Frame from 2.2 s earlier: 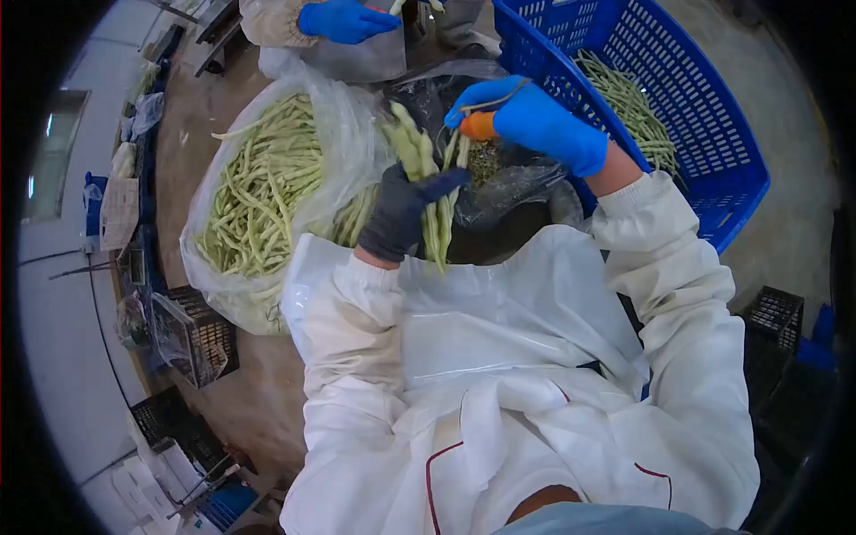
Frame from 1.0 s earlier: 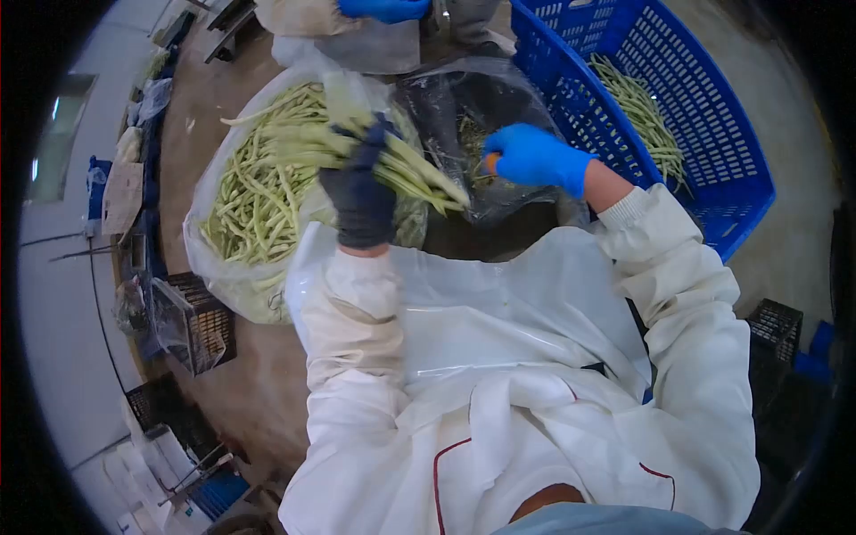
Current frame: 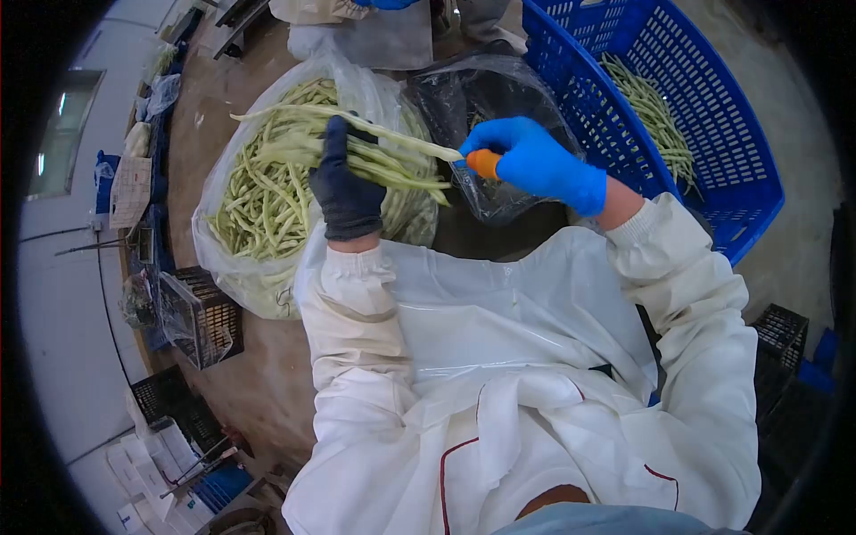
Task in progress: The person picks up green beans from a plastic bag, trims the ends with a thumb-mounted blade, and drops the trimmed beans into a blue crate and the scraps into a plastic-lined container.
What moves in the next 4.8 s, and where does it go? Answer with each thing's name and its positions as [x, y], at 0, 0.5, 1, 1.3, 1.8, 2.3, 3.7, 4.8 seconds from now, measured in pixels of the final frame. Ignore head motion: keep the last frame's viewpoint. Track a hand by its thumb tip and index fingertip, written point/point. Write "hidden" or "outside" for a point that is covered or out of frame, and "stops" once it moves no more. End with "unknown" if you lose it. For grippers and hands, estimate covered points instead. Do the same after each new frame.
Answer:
bunch of green beans: [358, 154] [426, 165] [424, 170] [447, 175] [456, 174] [451, 172] [452, 166] [370, 155]
pale bumpy green bean: [368, 130] [450, 175] [443, 173] [472, 176] [494, 165] [484, 170] [673, 108] hidden
left hand: [343, 133]/[346, 115] [451, 163]/[452, 150] [443, 158]/[444, 143] [469, 166]/[473, 155] [487, 174]/[490, 158] [483, 173]/[483, 160] [485, 163]/[478, 149] [335, 131]/[346, 112]
right hand: [474, 166]/[466, 164] [505, 97]/[502, 84] [572, 80]/[550, 55] [485, 106]/[473, 109] [498, 90]/[487, 95] [521, 112]/[492, 99] [561, 80]/[547, 60] [499, 146]/[479, 131]

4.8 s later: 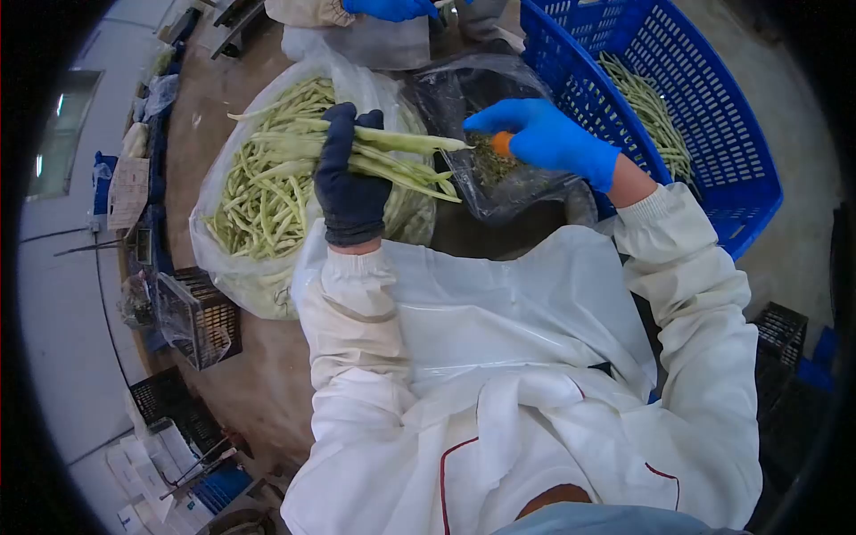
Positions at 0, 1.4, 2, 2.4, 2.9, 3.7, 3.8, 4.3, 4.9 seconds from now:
bunch of green beans: [368, 154] [391, 160] [392, 161] [418, 161] [447, 171] [366, 152] [340, 156] [367, 154] [422, 176]
green bean: [381, 138] [405, 132] [415, 133] [607, 60] hidden hidden hidden hidden hidden
green bean: hidden hidden hidden hidden [475, 160] [419, 144] [412, 142] [378, 134] [423, 189]
left hand: [333, 130]/[344, 111] [380, 128]/[388, 110] [384, 129]/[390, 123] [433, 140]/[441, 114] [479, 171]/[480, 144] [331, 128]/[347, 105] [289, 135]/[304, 109] [323, 127]/[338, 100] [420, 135]/[439, 122]
right hand: [498, 144]/[477, 129] [510, 158]/[460, 125] [484, 148]/[454, 122] [613, 60]/[611, 45] [504, 131]/[493, 130] [521, 138]/[511, 132] [540, 134]/[532, 125] [479, 161]/[451, 158] [487, 146]/[476, 132]

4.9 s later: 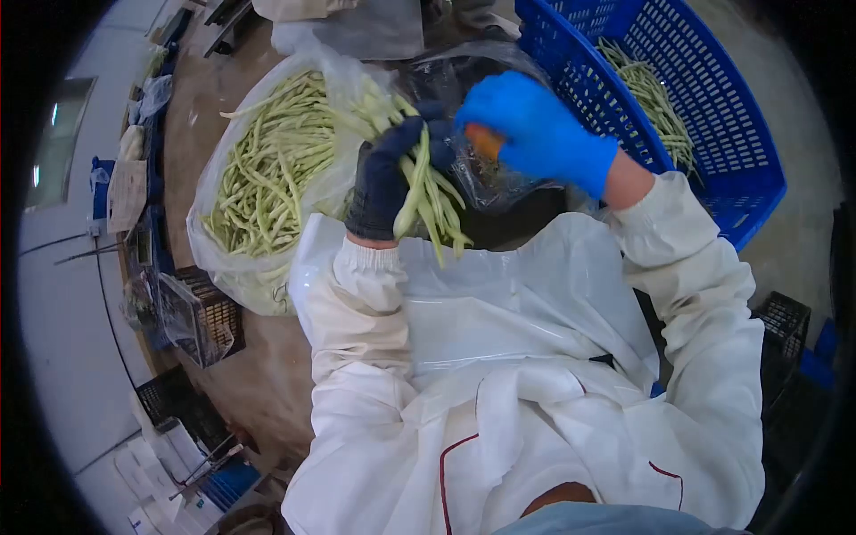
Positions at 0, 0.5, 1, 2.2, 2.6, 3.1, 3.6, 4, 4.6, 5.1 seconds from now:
bunch of green beans: [415, 167] [412, 154] [459, 179] [440, 154] [332, 151] [334, 150] [423, 136] [308, 164] [399, 152] [460, 149]
green bean: [416, 181] [452, 122] hidden hidden hidden hidden hidden hidden hidden hidden
long green bean: hidden hidden [470, 177] [465, 155] [350, 129] [389, 90] hidden hidden hidden hidden
green bean: hidden hidden hidden hidden hidden hidden [451, 126] [333, 125] [543, 33] hidden
left hand: [411, 126]/[430, 112] [423, 123]/[423, 104] [493, 173]/[506, 161] [467, 146]/[461, 130] [325, 113]/[311, 100] [330, 114]/[310, 107] [450, 146]/[435, 127] [266, 145]/[266, 123] [408, 124]/[408, 96] [473, 162]/[467, 144]
right hand: [480, 135]/[468, 121] [468, 134]/[463, 134] [502, 94]/[469, 69] [485, 116]/[472, 124] [502, 111]/[481, 97] [486, 120]/[477, 117] [485, 130]/[476, 116] [522, 108]/[518, 96] [540, 28]/[516, 23] [494, 123]/[482, 116]

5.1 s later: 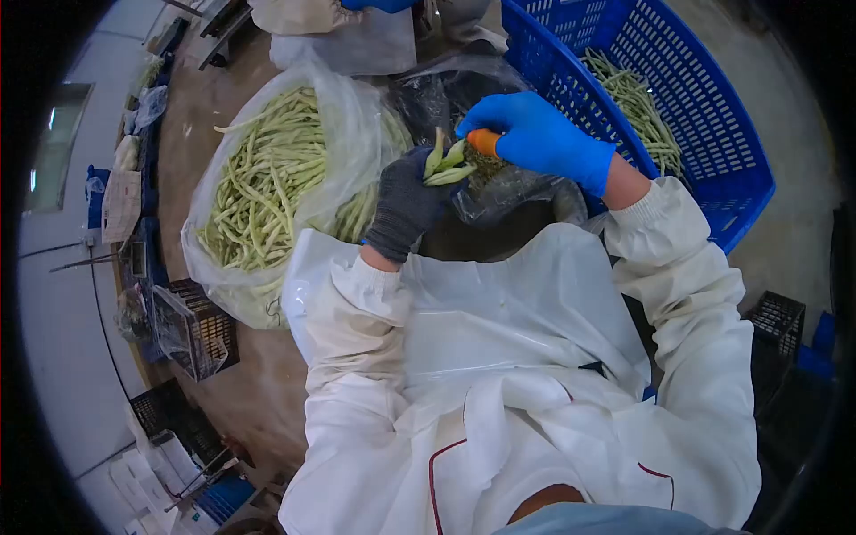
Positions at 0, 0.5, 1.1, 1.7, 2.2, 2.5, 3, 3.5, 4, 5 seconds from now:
bunch of green beans: [445, 165] [356, 166] [344, 168] [272, 178] [408, 168] [337, 173] [394, 162] [316, 171] [351, 178] [432, 159]
green bean: [453, 155] [414, 159] [365, 167] [455, 80] hidden hidden hidden hidden hidden hidden
green bean: hidden hidden hidden hidden [439, 145] [375, 146] [420, 145] [358, 141] [388, 143] hidden
left hand: [458, 177]/[452, 160] [375, 141]/[370, 119] [325, 141]/[322, 123] [282, 141]/[273, 121] [451, 152]/[443, 142] [354, 137]/[353, 122] [428, 156]/[425, 145] [333, 131]/[338, 120] [363, 134]/[371, 118] [446, 169]/[439, 154]
right hand: [477, 139]/[466, 132] [492, 119]/[481, 112] [452, 191]/[437, 192] [512, 91]/[512, 70] [475, 142]/[464, 138] [485, 115]/[469, 109] [452, 143]/[439, 139] [501, 119]/[499, 112] [457, 161]/[428, 143] [477, 155]/[467, 143]

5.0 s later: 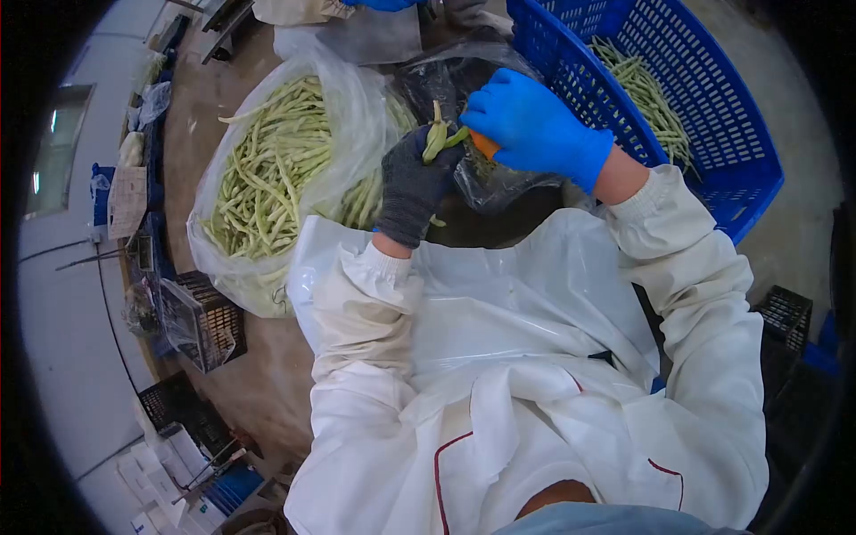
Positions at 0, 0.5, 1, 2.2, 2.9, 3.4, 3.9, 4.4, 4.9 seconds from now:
bunch of green beans: [439, 142] [350, 147] [358, 144] [435, 177] [463, 155] [425, 160] [340, 158] [271, 172] [414, 136]
green bean: [455, 138] [359, 159] [365, 157] [463, 184] hidden hidden hidden hidden hidden
green bean: hidden hidden hidden hidden [478, 144] [438, 124] [351, 160] [419, 124] hidden
left hand: [452, 152]/[445, 137] [307, 126]/[315, 98] [310, 122]/[321, 94] [465, 158]/[473, 141] [484, 165]/[486, 154] [445, 133]/[455, 119] [269, 135]/[287, 99] [279, 128]/[244, 116] [416, 144]/[426, 120]
right hand: [484, 137]/[473, 125] [507, 89]/[487, 72] [474, 152]/[449, 153] [484, 130]/[456, 117] [503, 128]/[487, 116] [488, 119]/[470, 124] [496, 127]/[469, 112] [477, 141]/[463, 132] [510, 102]/[481, 87]

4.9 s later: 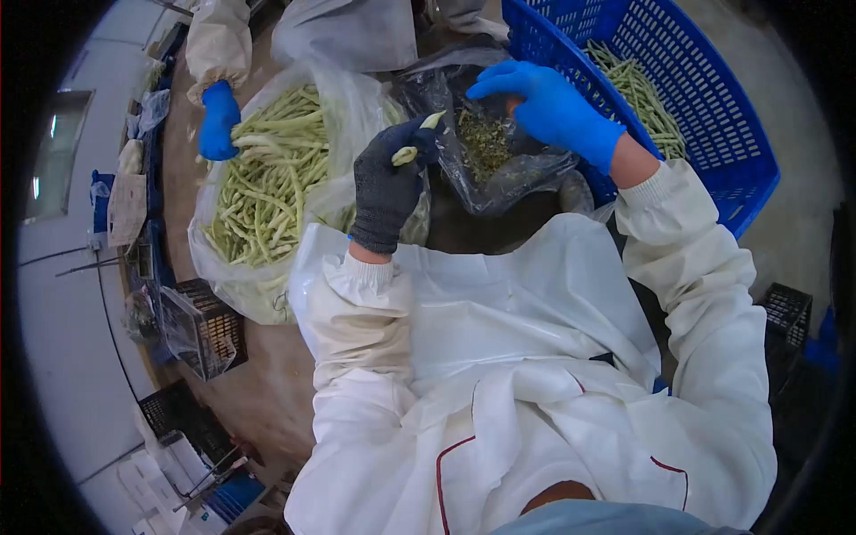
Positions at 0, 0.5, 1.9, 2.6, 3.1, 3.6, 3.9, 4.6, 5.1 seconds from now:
bunch of green beans: [415, 142] [408, 166] [430, 154] [320, 173] [396, 155] [451, 141] [460, 129] [299, 137] [341, 135]
long green bean: [432, 120] [420, 122] [458, 90] [515, 50] [675, 26] hidden hidden hidden hidden
left hand: [416, 149]/[425, 126] [418, 133]/[419, 119] [442, 136]/[439, 112] [330, 145]/[327, 127] [412, 118]/[411, 103] [451, 144]/[441, 126] [474, 134]/[463, 118] [245, 148]/[243, 121] [296, 122]/[304, 98]
right hand: [508, 107]/[479, 92] [476, 135]/[465, 136] [466, 138]/[451, 132] [558, 58]/[537, 66] [670, 26]/[663, 16] [488, 114]/[466, 106] [499, 115]/[491, 108] [510, 112]/[499, 100] [454, 134]/[441, 135]

